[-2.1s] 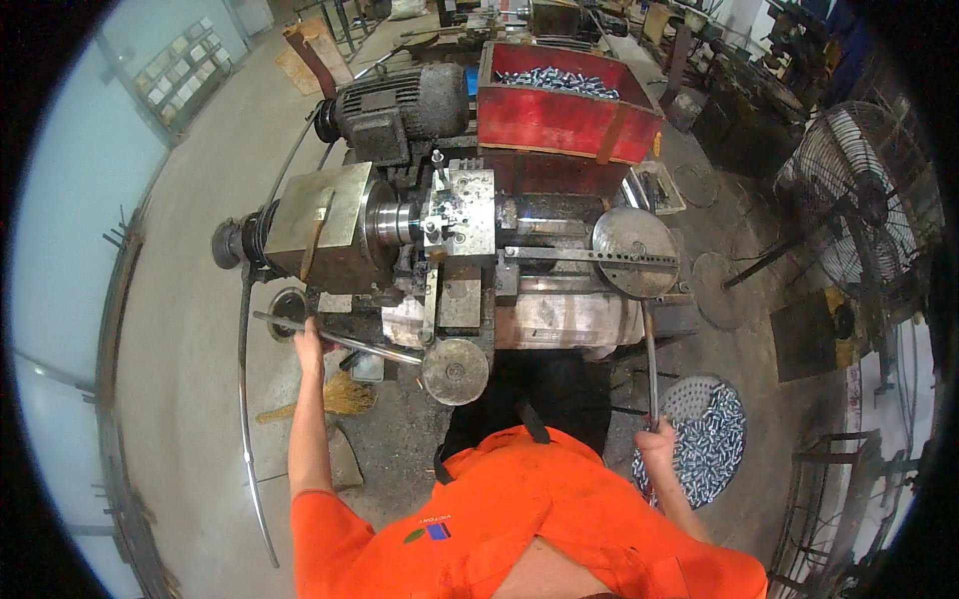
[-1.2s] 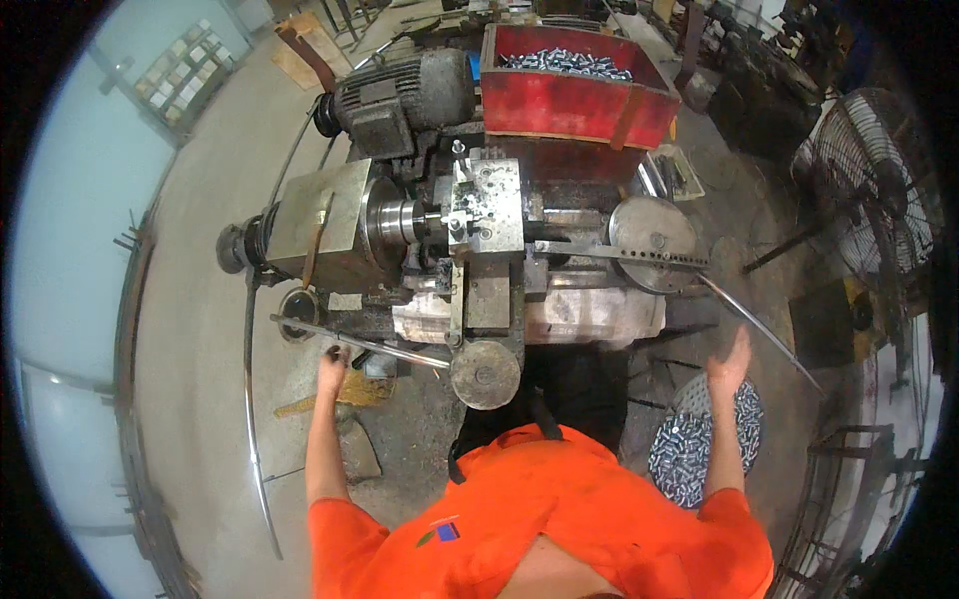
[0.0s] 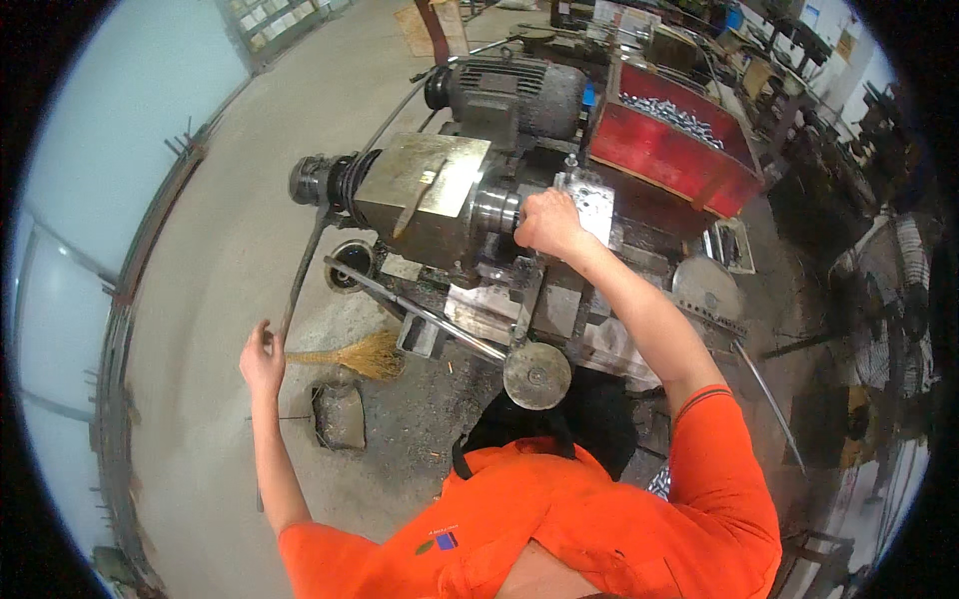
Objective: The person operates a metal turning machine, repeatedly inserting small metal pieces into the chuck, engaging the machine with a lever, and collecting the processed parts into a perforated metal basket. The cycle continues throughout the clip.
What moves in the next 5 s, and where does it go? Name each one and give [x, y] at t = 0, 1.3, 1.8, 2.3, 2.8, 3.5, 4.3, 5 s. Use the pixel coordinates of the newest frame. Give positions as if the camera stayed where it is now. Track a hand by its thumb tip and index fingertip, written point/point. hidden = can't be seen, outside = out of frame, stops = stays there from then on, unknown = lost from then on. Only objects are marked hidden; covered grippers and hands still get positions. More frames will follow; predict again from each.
long steel chuck clamping lever: [280, 352] [310, 348] [282, 355] [288, 358] [286, 346] [280, 349] stops
small metal piece: [521, 219] [591, 144] hidden hidden hidden hidden hidden hidden
left hand: [279, 335]/[270, 325] [323, 364]/[315, 363] [301, 347]/[306, 342] [301, 334]/[307, 333] [299, 327]/[299, 327] [290, 327]/[296, 327] [286, 339]/[297, 328] [288, 335]/[296, 328]
right hand: [531, 230]/[532, 223] [591, 171]/[601, 157] [719, 356]/[726, 333] [681, 480]/[684, 478] [636, 526]/[632, 519] [688, 479]/[688, 472] [671, 481]/[664, 473] [689, 460]/[693, 448]

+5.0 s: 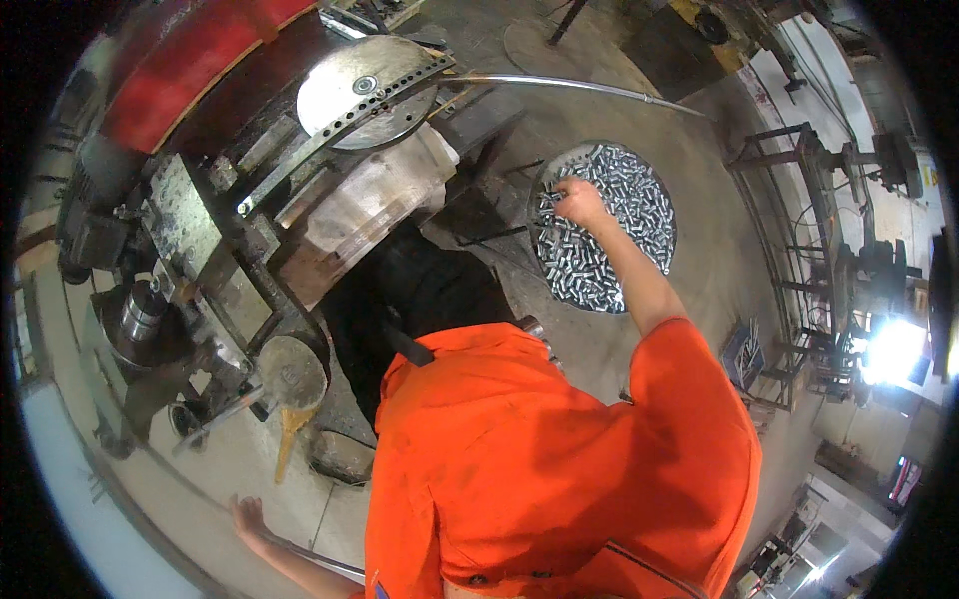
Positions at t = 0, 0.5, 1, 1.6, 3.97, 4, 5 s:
long steel chuck clamping lever: [247, 524] [236, 514] [212, 500] [225, 558] [244, 544] stops
small metal piece: hidden hidden [539, 189] [300, 312] [157, 247] [156, 241] [169, 272]
left hand: [234, 505]/[231, 492] [227, 498]/[230, 490] [240, 497]/[232, 500] [266, 325]/[314, 321] [249, 531]/[250, 534] [251, 529]/[251, 532] [253, 419]/[244, 420]
right hand: [561, 204]/[554, 189] [545, 211]/[548, 202] [531, 209]/[535, 198] [356, 353]/[293, 355] [172, 250]/[159, 251] [171, 246]/[158, 247] [596, 108]/[594, 78]

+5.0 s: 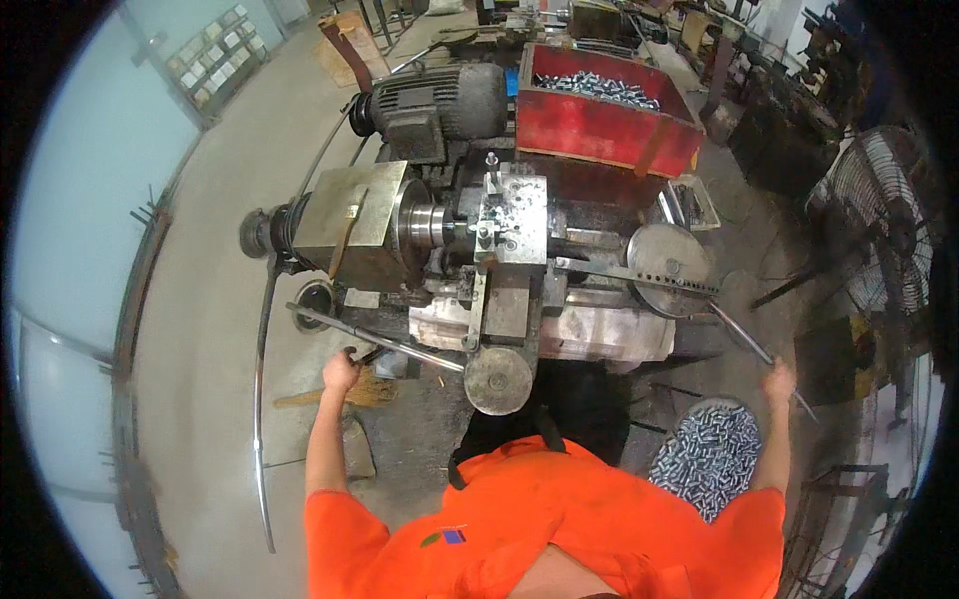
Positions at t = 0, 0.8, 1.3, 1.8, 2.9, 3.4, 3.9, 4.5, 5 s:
steel carriage feed lever on large disc: [761, 353] [688, 388] [714, 380] [769, 363] stops
long steel chuck clamping lever: [258, 407] [258, 407] [258, 407] [258, 407] [258, 407] [264, 389] [290, 384] [296, 394] [296, 394]
small metal piece: [460, 226] [460, 226] [460, 226] [460, 226] [465, 227] [439, 227] [510, 160] hidden hidden
left hand: [360, 359]/[350, 350] [348, 309]/[346, 316] [345, 313]/[350, 318] [362, 344]/[355, 345] [303, 347]/[295, 338] [273, 381]/[265, 396] [309, 394]/[296, 404] [406, 317]/[401, 316] [409, 315]/[403, 315]
right hand: [762, 382]/[774, 359] [670, 456]/[678, 451] [719, 436]/[740, 414] [718, 386]/[743, 361] [483, 245]/[475, 230] [451, 243]/[453, 232] [512, 179]/[523, 169] [644, 398]/[648, 380] [699, 419]/[704, 414]

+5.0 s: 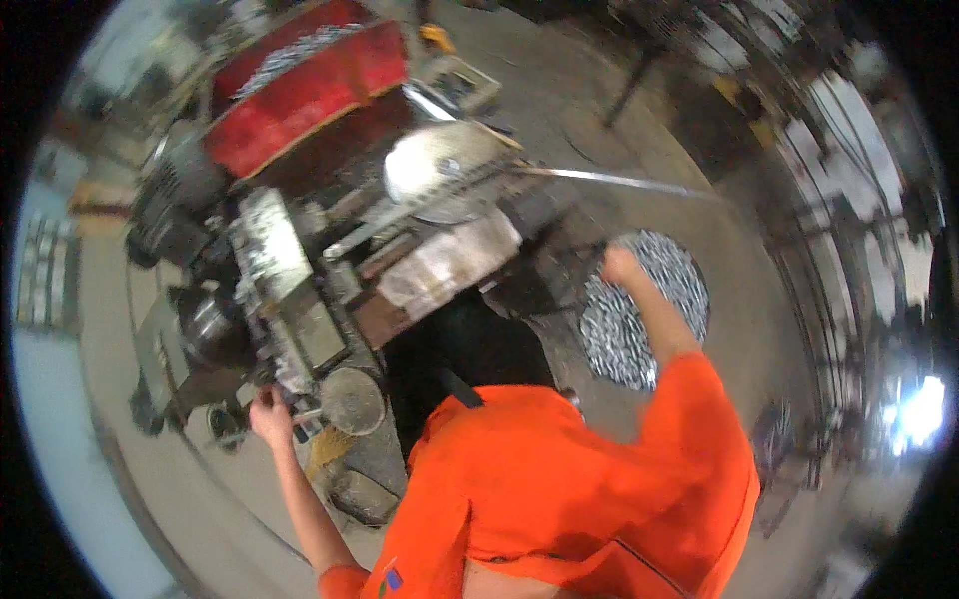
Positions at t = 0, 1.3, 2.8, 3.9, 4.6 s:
long steel chuck clamping lever: [247, 509] [247, 509] [247, 509] [230, 543] [239, 539]
small metal piece: hidden [621, 247] [260, 264] [251, 279] [247, 287]
left hand: [276, 386]/[275, 388] [285, 379]/[282, 375] [251, 517]/[239, 508] [249, 542]/[245, 542] [298, 428]/[291, 426]
right hand: [606, 270]/[609, 262] [605, 253]/[605, 254] [267, 281]/[264, 273] [261, 299]/[253, 295] [584, 195]/[573, 167]

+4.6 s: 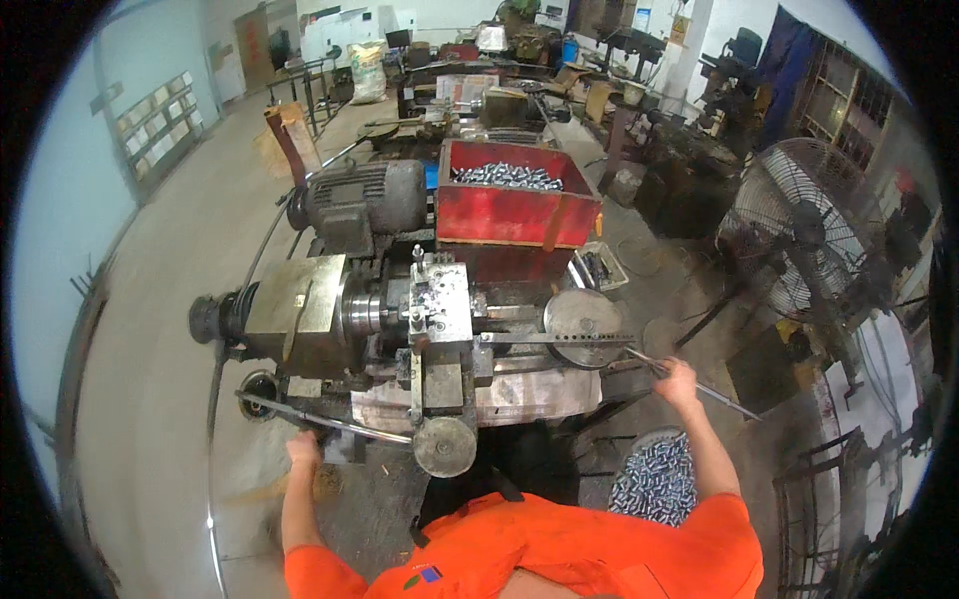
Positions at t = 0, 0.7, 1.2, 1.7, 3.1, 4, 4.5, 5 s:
steel carriage feed lever on large disc: [695, 385] [628, 423] [615, 423] [695, 379] stops
long steel chuck clamping lever: [207, 472] [207, 472] [207, 472] [207, 472] [207, 472] [244, 468] [235, 470] [235, 469]
left hand: [315, 448]/[310, 442] [291, 401]/[297, 405] [287, 403]/[290, 413] [296, 402]/[304, 412] [218, 457]/[205, 445] [257, 483]/[251, 485] [238, 461]/[237, 459] [239, 453]/[234, 445]
right hand: [659, 385]/[659, 362] [636, 477]/[642, 470] [616, 485]/[619, 477] [688, 386]/[704, 362] [406, 323]/[401, 314] [402, 321]/[406, 309] [569, 276]/[564, 244] [641, 473]/[641, 463]

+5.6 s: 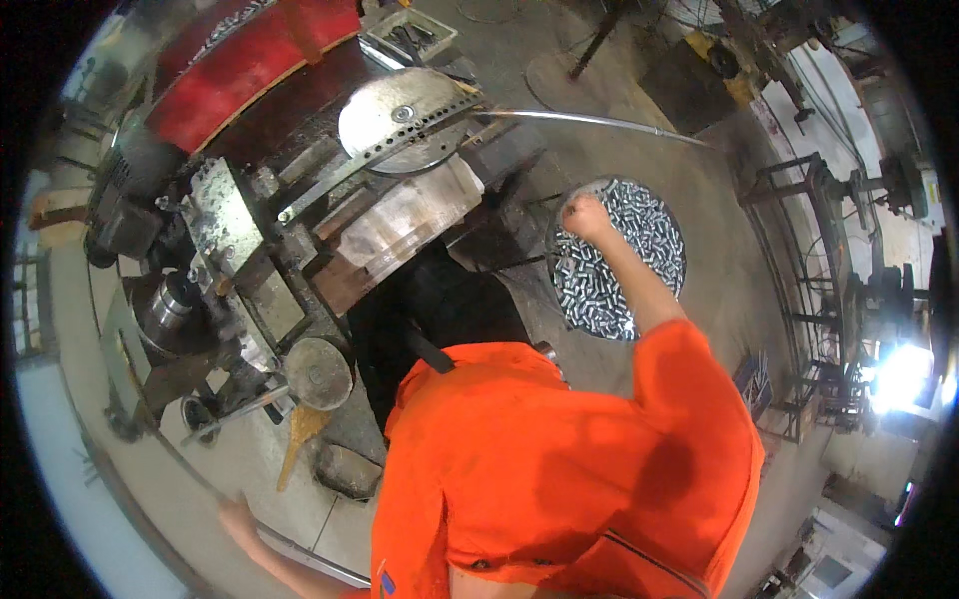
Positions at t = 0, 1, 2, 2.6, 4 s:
steel carriage feed lever on large disc: [599, 121] [599, 121] [599, 121] [599, 121] [521, 213]
long steel chuck clamping lever: [235, 509] [240, 539] [257, 507] [233, 525] [233, 525]
small metal piece: [569, 210] [294, 338] [218, 249] [209, 258] [209, 258]
left hand: [233, 495]/[219, 493] [277, 354]/[293, 362] [281, 514]/[282, 521] [231, 472]/[223, 473] [211, 404]/[221, 402]
right hand: [568, 222]/[567, 215] [329, 369]/[308, 360] [222, 266]/[216, 262] [286, 213]/[254, 198] [556, 287]/[553, 278]

